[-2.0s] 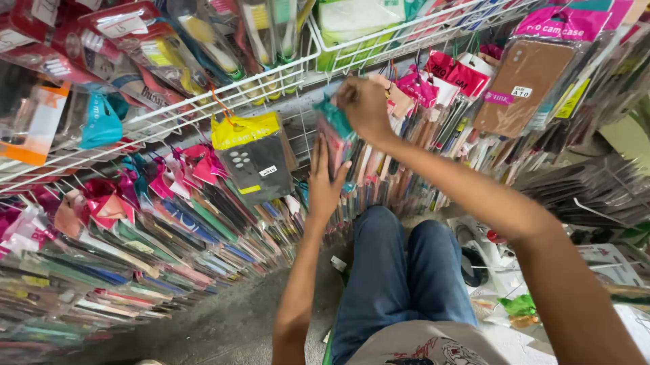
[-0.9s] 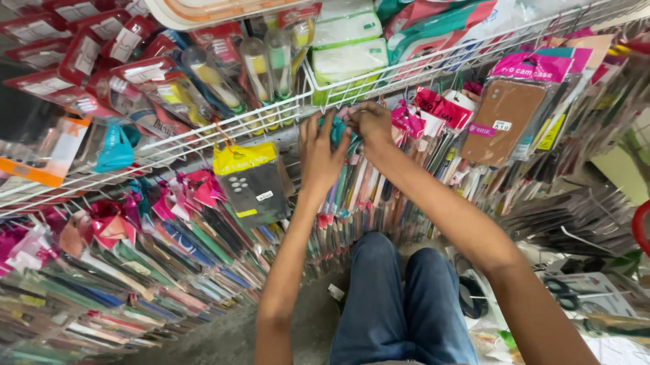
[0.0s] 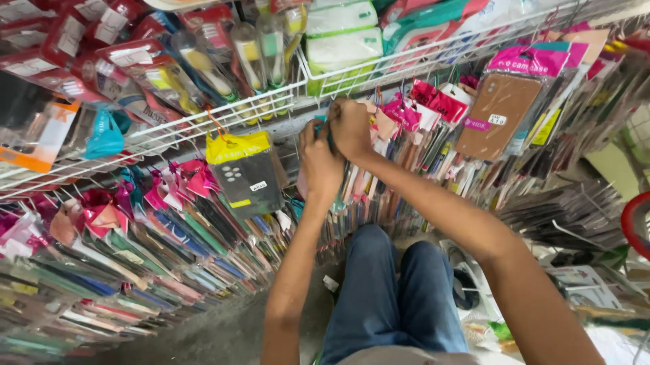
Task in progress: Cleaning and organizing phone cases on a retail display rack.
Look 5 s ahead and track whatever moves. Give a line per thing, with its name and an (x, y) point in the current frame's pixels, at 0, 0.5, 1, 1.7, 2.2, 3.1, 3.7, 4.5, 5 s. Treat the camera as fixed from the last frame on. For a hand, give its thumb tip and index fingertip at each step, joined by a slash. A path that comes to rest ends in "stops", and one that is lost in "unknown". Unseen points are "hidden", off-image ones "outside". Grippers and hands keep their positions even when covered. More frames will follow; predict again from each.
phone case pack with teal header: (325, 140) (329, 155) stops
brown phone case pack with pink header: (498, 108) (498, 108) (492, 142) (477, 226) (432, 295) (300, 154) (296, 151) (299, 168) (297, 188)
left hand: (333, 145)/(327, 121) (416, 161)/(415, 139) (486, 79)/(493, 62) (459, 206)/(462, 196) (417, 269)/(420, 262) (319, 193)/(291, 170) (317, 190)/(289, 166) (332, 219)/(314, 200) (348, 200)/(335, 180)
right hand: (335, 110)/(332, 113) (435, 116)/(432, 109) (502, 63)/(503, 57) (485, 215)/(485, 202) (429, 279)/(425, 269) (319, 120)/(322, 113) (324, 101)/(324, 106) (321, 133)/(322, 137) (334, 167)/(338, 160)

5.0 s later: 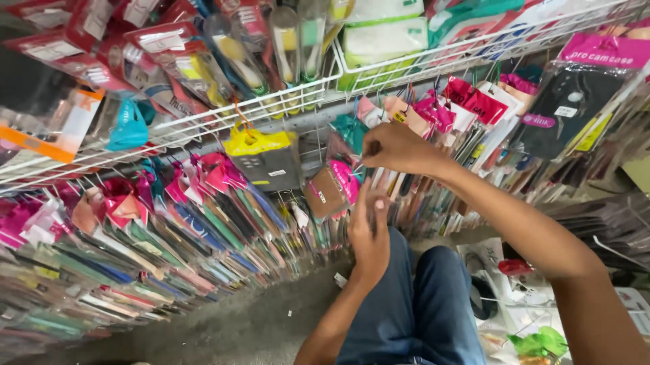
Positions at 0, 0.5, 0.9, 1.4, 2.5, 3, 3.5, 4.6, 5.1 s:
brown phone case pack with pink header: (331, 189) (323, 176) (323, 170) (337, 156) hidden (324, 163) stops
black phone case pack with pink header: (571, 101) (571, 101) (571, 101) (571, 101) (571, 101) (538, 111) (561, 108) (546, 155) (363, 238)
left hand: (379, 202)/(366, 180) (349, 151)/(348, 138) (355, 136)/(336, 120) (341, 126)/(339, 110) (355, 121)/(337, 98) (531, 140)/(531, 108) (536, 139)/(541, 107) (566, 126)/(575, 102) (348, 219)/(355, 207)
right hand: (366, 165)/(370, 158) (361, 135)/(356, 131) (349, 103)/(349, 111) (351, 92)/(352, 97) (382, 120)/(387, 106) (562, 59)/(579, 45) (617, 45)/(620, 43) (580, 144)/(586, 136) (365, 234)/(363, 220)

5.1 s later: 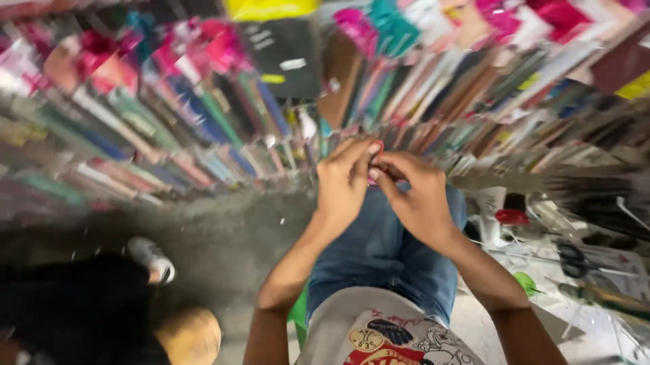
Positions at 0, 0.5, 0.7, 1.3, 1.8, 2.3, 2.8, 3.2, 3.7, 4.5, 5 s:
black phone case pack with pink header: (374, 176) (325, 189) (332, 186) (388, 198) (466, 223) (485, 205) (368, 143) (329, 64) (335, 55) (338, 51) (355, 58)
black phone case pack with yellow header: (279, 46) (279, 46) (289, 39) (366, 57) (622, 54) (600, 37) (590, 19) stops
left hand: (362, 152)/(372, 140) (272, 93)/(227, 31) outside (363, 17)/(357, 5) outside outside (331, 150)/(310, 117) (362, 113)/(324, 65) (356, 106)/(325, 60) (348, 90)/(311, 43) outside
right hand: (378, 172)/(379, 156) (339, 176)/(339, 158) (347, 181)/(349, 164) (410, 196)/(412, 181) (486, 225)/(490, 215) (503, 215)/(506, 207) (382, 100)/(387, 88) (374, 10)/(373, 5) outside outside outside

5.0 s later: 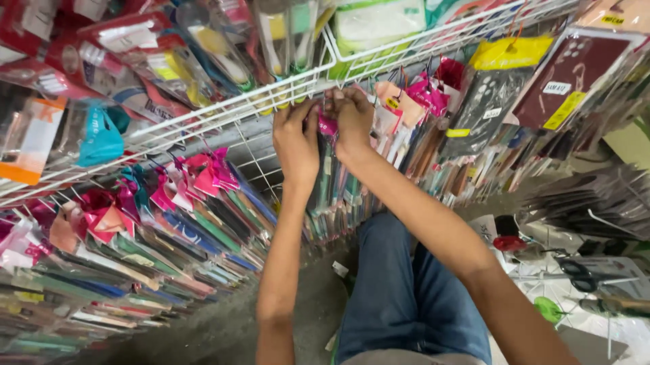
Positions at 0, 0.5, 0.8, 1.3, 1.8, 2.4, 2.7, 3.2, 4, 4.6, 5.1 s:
black phone case pack with pink header: (323, 152) (320, 153) (319, 151) (314, 160) (291, 148) stops
maroon phone case pack with peach header: (571, 76) (571, 76) (571, 76) (571, 76) (571, 76) (537, 80) (536, 90) (564, 73) (479, 248) (360, 290) (369, 301)
black and blue phone case pack with pink header: hidden hidden hidden hidden hidden hidden hidden hidden (542, 218) (408, 319) (393, 310)
left hand: (313, 111)/(309, 100) (312, 113)/(311, 105) (311, 115)/(309, 106) (309, 128)/(306, 122) (332, 172)/(294, 151) (459, 166)/(466, 150) (584, 19)/(570, 6) outside (502, 205)/(501, 210) (362, 294)/(368, 275) (371, 302)/(371, 292)
right hand: (337, 93)/(333, 93) (331, 94)/(329, 97) (328, 96)/(331, 98) (322, 103)/(329, 106) (373, 154)/(370, 143) (600, 30)/(601, 25) (577, 24)/(579, 3) outside (586, 190)/(598, 181) (411, 305)/(411, 297) (398, 276)/(391, 276)

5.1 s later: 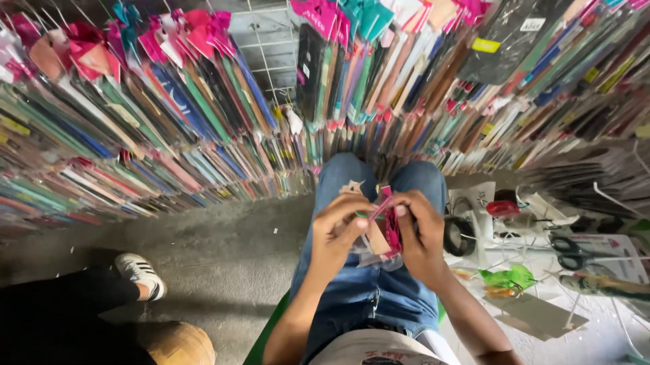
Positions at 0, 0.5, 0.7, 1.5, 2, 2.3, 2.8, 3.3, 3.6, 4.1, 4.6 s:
maroon phone case pack with peach header: (366, 223) (341, 217) (326, 224) (286, 190) (280, 199) (347, 129) (320, 140) (320, 138) (315, 139) (314, 129) (317, 128)
black and blue phone case pack with pink header: (388, 233) (369, 235) (344, 238) (307, 194) (292, 68) (293, 46) (294, 44) (295, 43) (298, 47) (305, 45) (307, 40)
left hand: (369, 220)/(371, 211) (348, 215)/(346, 211) (329, 209)/(328, 210) (270, 186)/(274, 178) (305, 174)/(294, 153) (327, 106)/(290, 48) (323, 93)/(262, 43) (318, 98)/(276, 47) (322, 98)/(282, 53) (322, 83)/(284, 43) (329, 81)/(283, 38)
right hand: (403, 202)/(395, 201) (383, 222)/(373, 211) (357, 237)/(352, 220) (319, 195)/(321, 188) outside outside outside outside outside outside outside

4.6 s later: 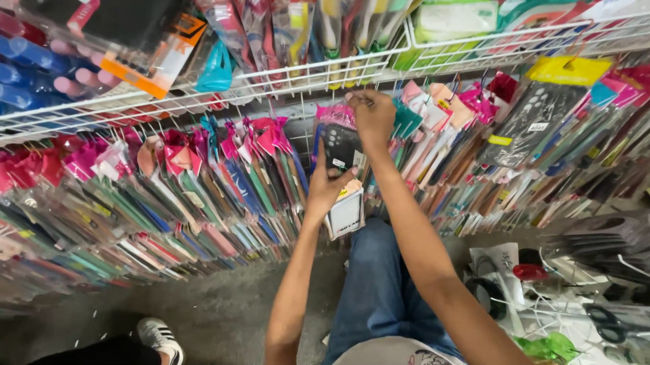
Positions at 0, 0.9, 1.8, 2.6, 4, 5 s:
maroon phone case pack with peach header: (345, 210) (333, 192) (332, 192) (356, 255) (332, 153) (329, 152)
black and blue phone case pack with pink header: (337, 142) (345, 126) (343, 118) (335, 131) stops
left hand: (355, 172)/(316, 140) (356, 152)/(352, 99) (362, 144)/(351, 99) (348, 214)/(362, 209) (335, 183)/(312, 142) (352, 180)/(311, 139)
right hand: (350, 95)/(354, 95) (370, 89)/(376, 98) (358, 87)/(366, 91) (370, 252)/(372, 226) (339, 122)/(331, 111) (352, 127)/(343, 121)

